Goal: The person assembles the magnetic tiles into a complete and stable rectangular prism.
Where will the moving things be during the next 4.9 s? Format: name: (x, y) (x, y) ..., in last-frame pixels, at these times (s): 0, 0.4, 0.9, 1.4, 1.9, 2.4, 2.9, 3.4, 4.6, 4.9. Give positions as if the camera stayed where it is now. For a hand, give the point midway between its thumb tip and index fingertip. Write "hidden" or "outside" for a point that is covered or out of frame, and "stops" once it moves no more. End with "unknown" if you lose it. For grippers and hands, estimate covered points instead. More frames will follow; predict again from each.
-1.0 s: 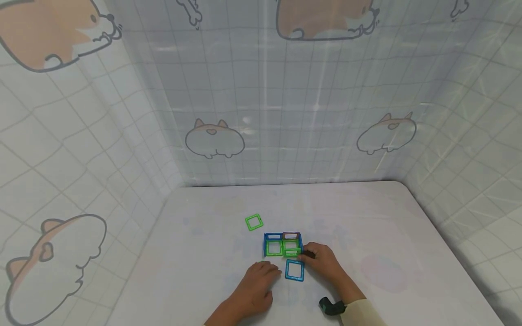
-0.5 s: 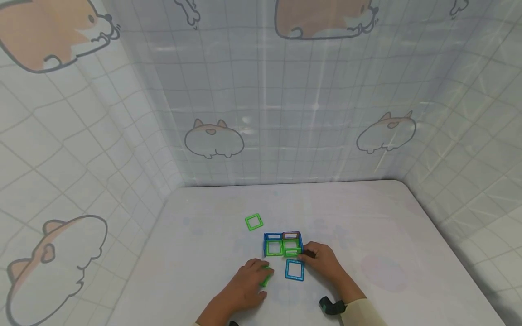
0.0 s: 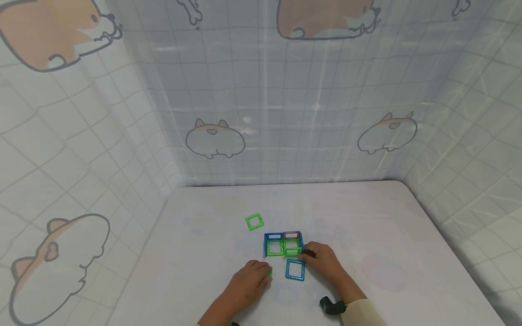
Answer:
green rectangular magnetic tile: (269, 275) (270, 269) (266, 267) (265, 264) (265, 264) (269, 265) (274, 258) (275, 256) stops
left hand: (266, 279) (264, 273) (262, 268) (256, 262) (256, 266) (256, 266) (261, 262) (263, 262) (260, 254) (260, 253)

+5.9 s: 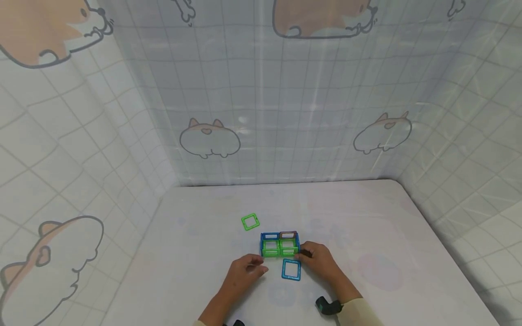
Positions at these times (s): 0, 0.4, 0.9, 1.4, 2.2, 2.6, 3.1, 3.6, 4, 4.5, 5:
left hand: (258, 267) (265, 274) (274, 276) (281, 275) (286, 276) (284, 278) (286, 278) (283, 276) (283, 277) (284, 276) (281, 283)

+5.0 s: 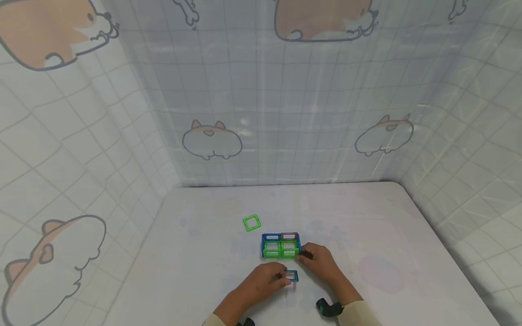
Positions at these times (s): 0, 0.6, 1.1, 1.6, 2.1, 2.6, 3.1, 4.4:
blue square magnetic tile: (289, 275) (286, 277) (280, 275) (271, 270) (264, 265) (255, 258) (251, 251) (261, 240)
left hand: (282, 285) (281, 283) (275, 278) (266, 272) (256, 267) (248, 260) (244, 253) (253, 242)

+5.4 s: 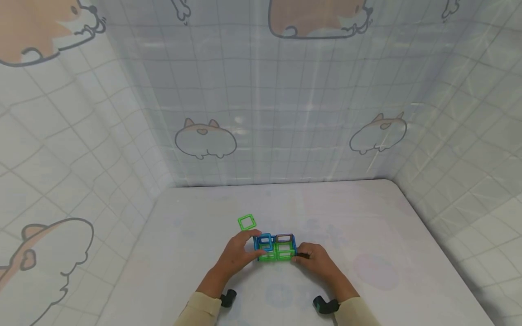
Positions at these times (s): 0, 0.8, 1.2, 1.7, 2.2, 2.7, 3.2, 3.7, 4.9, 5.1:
left hand: (257, 246) (259, 247) (260, 248) (260, 248) (257, 245) (248, 242) (239, 238) (232, 237) (230, 230) (231, 229)

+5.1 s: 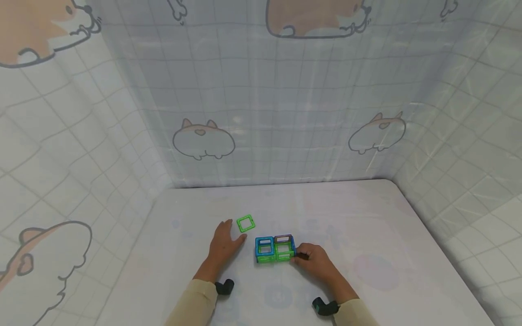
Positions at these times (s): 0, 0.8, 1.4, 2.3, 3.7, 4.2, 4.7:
green square magnetic tile: (245, 224) (245, 224) (246, 223) (248, 224) (265, 224) (273, 229) (278, 234)
left hand: (230, 230) (236, 227) (238, 226) (240, 225) (257, 225) (265, 231) (271, 236)

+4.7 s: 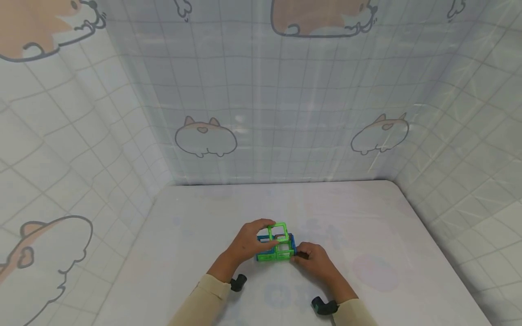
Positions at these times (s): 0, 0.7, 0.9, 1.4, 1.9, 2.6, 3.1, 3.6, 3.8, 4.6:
green square magnetic tile: (278, 233) (282, 239) (283, 240) stops
left hand: (271, 235) (274, 241) (275, 242) (275, 244) (276, 245) (277, 245) (273, 245) (272, 245) (271, 245) (259, 244)

